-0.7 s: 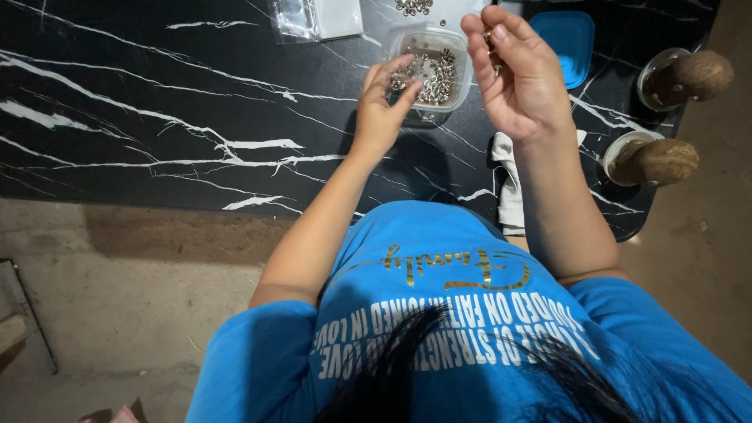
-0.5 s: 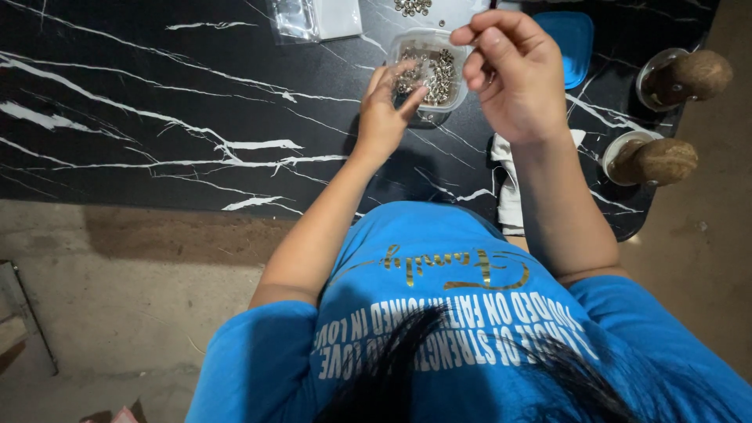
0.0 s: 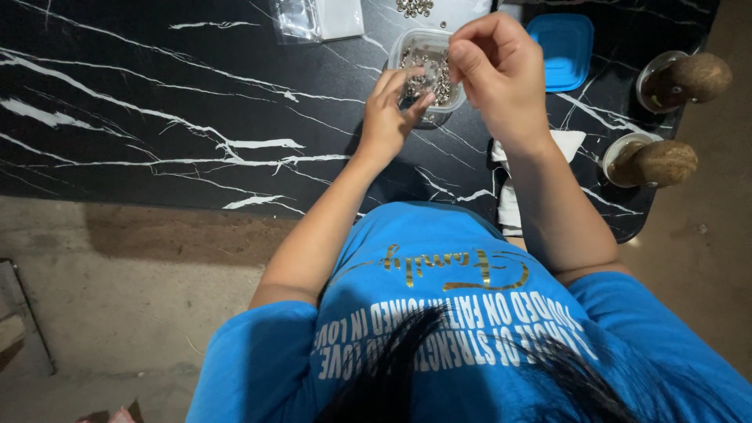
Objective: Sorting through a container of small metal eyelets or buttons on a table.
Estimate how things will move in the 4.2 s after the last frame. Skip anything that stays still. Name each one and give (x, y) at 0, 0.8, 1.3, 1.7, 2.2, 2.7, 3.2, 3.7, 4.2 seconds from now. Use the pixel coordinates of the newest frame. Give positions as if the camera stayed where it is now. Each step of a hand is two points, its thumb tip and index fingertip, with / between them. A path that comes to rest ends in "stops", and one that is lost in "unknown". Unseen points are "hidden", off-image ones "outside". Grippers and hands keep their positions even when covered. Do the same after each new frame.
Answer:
handful of metal eyelets: hidden hidden hidden (450, 46) (466, 44) (476, 50) (453, 48) (484, 44) hidden
right hand: (457, 44)/(458, 44) (461, 44)/(460, 42) (461, 43)/(451, 37) (462, 46)/(443, 37) (471, 50)/(449, 30) (487, 40)/(480, 22) (466, 46)/(458, 38) (494, 32)/(479, 18) (445, 53)/(443, 53)

